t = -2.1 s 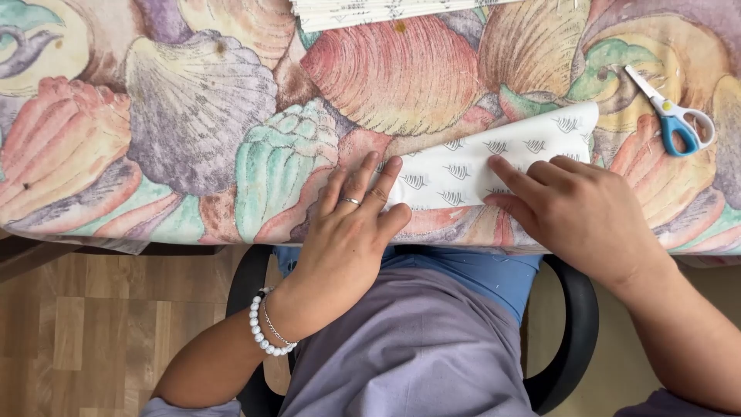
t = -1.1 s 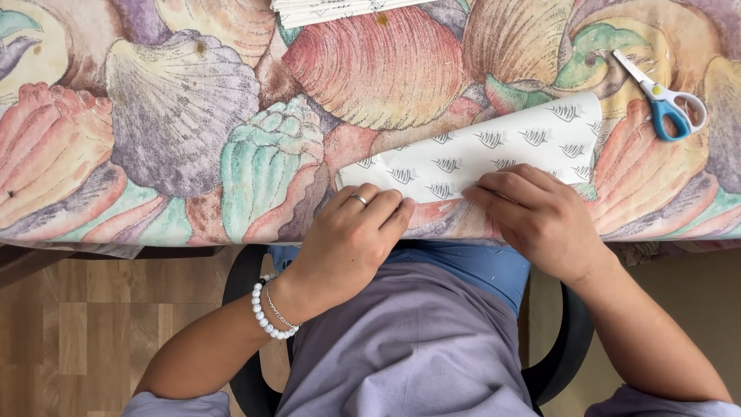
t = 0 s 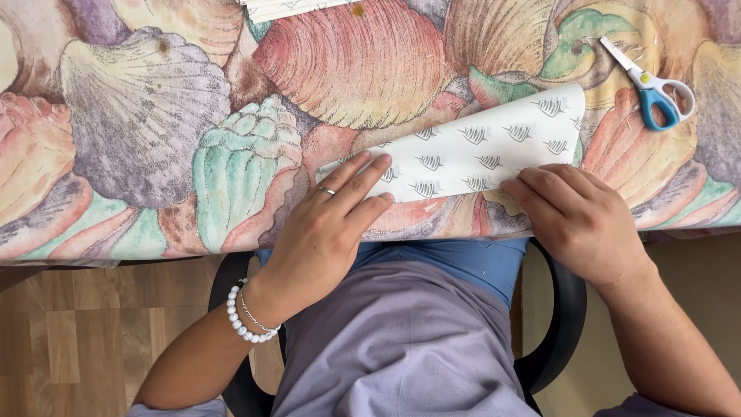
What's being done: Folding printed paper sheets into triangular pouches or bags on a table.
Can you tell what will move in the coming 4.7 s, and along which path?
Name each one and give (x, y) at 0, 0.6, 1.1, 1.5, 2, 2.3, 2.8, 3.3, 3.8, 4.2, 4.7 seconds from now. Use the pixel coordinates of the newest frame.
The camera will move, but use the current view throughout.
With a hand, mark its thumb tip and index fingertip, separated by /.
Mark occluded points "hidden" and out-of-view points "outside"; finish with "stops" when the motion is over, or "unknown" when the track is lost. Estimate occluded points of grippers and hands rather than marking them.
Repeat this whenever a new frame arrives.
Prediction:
folded leaf-print paper pouch: (463, 152) (458, 142) (462, 149) (456, 152) (456, 152) (458, 153) (446, 153) (450, 151) (455, 148) (466, 130) (473, 144)
left hand: (358, 210)/(389, 201) (371, 208)/(376, 204) (347, 210)/(376, 209) (367, 217)/(387, 205) (356, 211)/(379, 201) (343, 213)/(369, 217) (361, 214)/(381, 172) (365, 227)/(380, 193) (364, 209)/(379, 202) (376, 213)/(385, 187) (356, 213)/(358, 207)
right hand: (528, 188)/(511, 181) (421, 181)/(412, 132) (512, 130)/(530, 98) (526, 177)/(515, 179) (574, 186)/(535, 174) (491, 202)/(495, 156) (480, 135)/(470, 104) (499, 179)/(506, 153) (550, 176)/(512, 173) (397, 201)/(388, 137) (547, 83)/(611, 144)

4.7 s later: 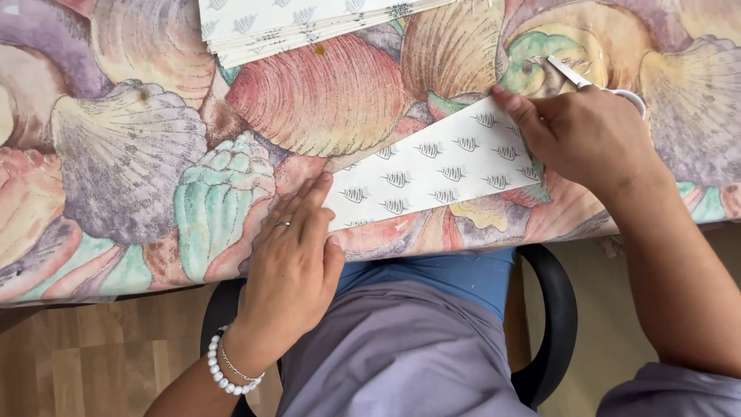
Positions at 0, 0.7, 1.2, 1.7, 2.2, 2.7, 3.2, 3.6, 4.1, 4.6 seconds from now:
folded leaf-print paper pouch: (431, 166) (425, 160) (420, 152) (444, 163) outside outside outside stops
batch of printed paper sheets: (307, 14) (307, 14) (307, 14) (307, 14) (307, 14) (307, 14) outside outside outside outside
left hand: (329, 237)/(331, 231) (335, 225)/(395, 197) (351, 228)/(394, 190) (375, 186)/(359, 156) (414, 73)/(413, 74) (355, 2)/outside (224, 11)/outside (296, 37)/outside (284, 26)/(284, 28) (294, 21)/outside
right hand: (501, 103)/(568, 155) (509, 192)/(484, 193) (398, 195)/(390, 144) (518, 110)/(506, 94) (518, 110)/(625, 6) outside (375, 26)/(336, 1) outside (326, 39)/(331, 14) outside

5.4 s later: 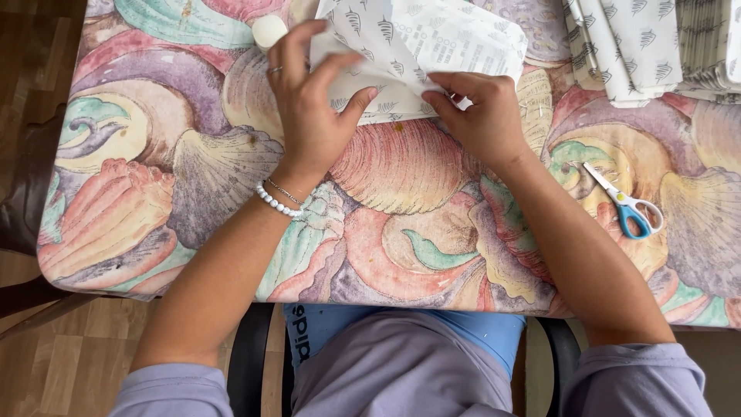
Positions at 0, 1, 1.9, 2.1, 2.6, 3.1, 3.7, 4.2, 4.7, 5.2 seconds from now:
batch of printed paper sheets: (399, 52) (391, 200) (459, 215) (469, 192) (471, 189) (472, 220) (465, 218) (452, 202) (447, 198) (451, 192)
left hand: (386, 84)/(358, 60) (357, 191)/(364, 170) (400, 232)/(406, 213) (399, 224)/(402, 191) (380, 215)/(380, 210) (360, 231)/(366, 205) (368, 223)/(371, 209) (365, 214)/(364, 195) (359, 215)/(358, 194) (363, 217)/(365, 198)
right hand: (428, 94)/(429, 74) (458, 302)/(469, 255) (547, 230)/(644, 195) (561, 235)/(659, 206) (557, 240)/(657, 200) (569, 244)/(690, 221) (540, 237)/(640, 198) (532, 229)/(624, 193) (527, 233)/(612, 192) (533, 233)/(610, 197)

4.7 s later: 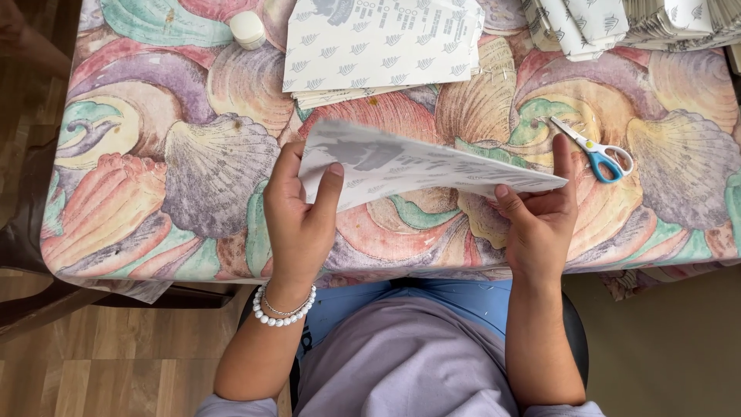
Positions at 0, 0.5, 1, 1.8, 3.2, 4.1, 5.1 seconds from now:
batch of printed paper sheets: (423, 164) (426, 158) (430, 164) (431, 172) (410, 181) (434, 236) (428, 233)
left hand: (332, 168)/(330, 150) (336, 170)/(336, 152) (332, 162)/(335, 154) (314, 170)/(328, 157) (335, 202)/(338, 222) (347, 172)/(345, 183) (353, 178)/(353, 187)
right hand: (500, 185)/(573, 136) (506, 184)/(571, 140) (496, 188)/(543, 145) (514, 200)/(551, 170) (460, 145)/(466, 147) (418, 175)/(410, 169) (410, 184)/(411, 184)

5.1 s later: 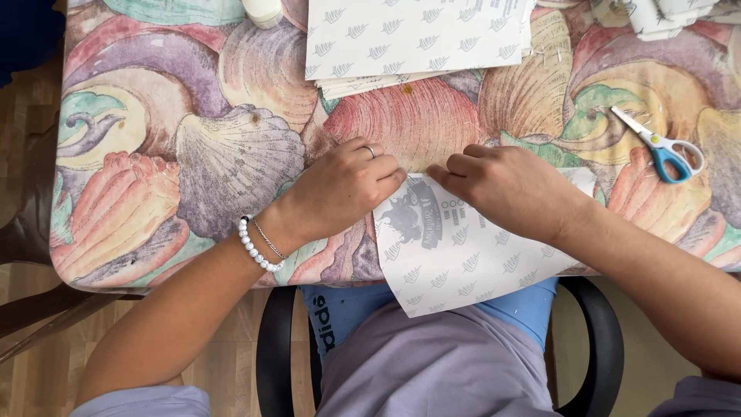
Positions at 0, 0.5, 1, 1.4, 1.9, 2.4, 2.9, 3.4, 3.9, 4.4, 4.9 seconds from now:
left hand: (390, 174)/(389, 183) (396, 174)/(374, 199) (370, 178)/(393, 161) (398, 208)/(419, 167) (398, 211)/(430, 170) (400, 213)/(441, 168) (398, 210)/(439, 177) (394, 215)/(433, 173) (446, 211)/(470, 173) (459, 213)/(490, 171) (456, 214)/(499, 167)
right hand: (454, 181)/(454, 180) (467, 177)/(417, 176) (467, 177)/(414, 176) (523, 163)/(476, 166) (568, 171)/(520, 169) (555, 178)/(485, 163) (544, 180)/(486, 173) (544, 179)/(480, 170) (589, 174)/(542, 175) (568, 178)/(567, 188) (575, 185)/(527, 173)

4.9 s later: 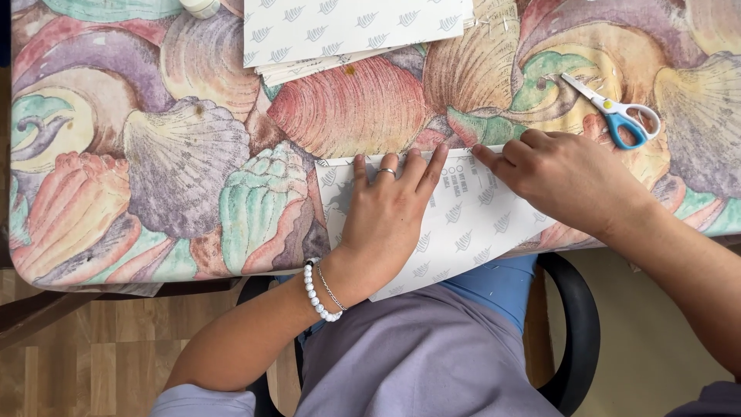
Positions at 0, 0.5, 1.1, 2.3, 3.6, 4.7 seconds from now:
batch of printed paper sheets: (438, 213) (440, 214) (439, 213) (445, 217) (499, 191) (448, 172)
left hand: (409, 196)/(444, 145) (417, 197)/(448, 148) (416, 193)/(445, 152) (439, 170)/(444, 156) (346, 205)/(312, 106) (333, 176)/(342, 168)
right hand: (528, 159)/(480, 151) (525, 159)/(461, 149) (575, 149)/(537, 145) (589, 130)/(590, 96) (538, 174)/(474, 115) (388, 266)/(387, 240)

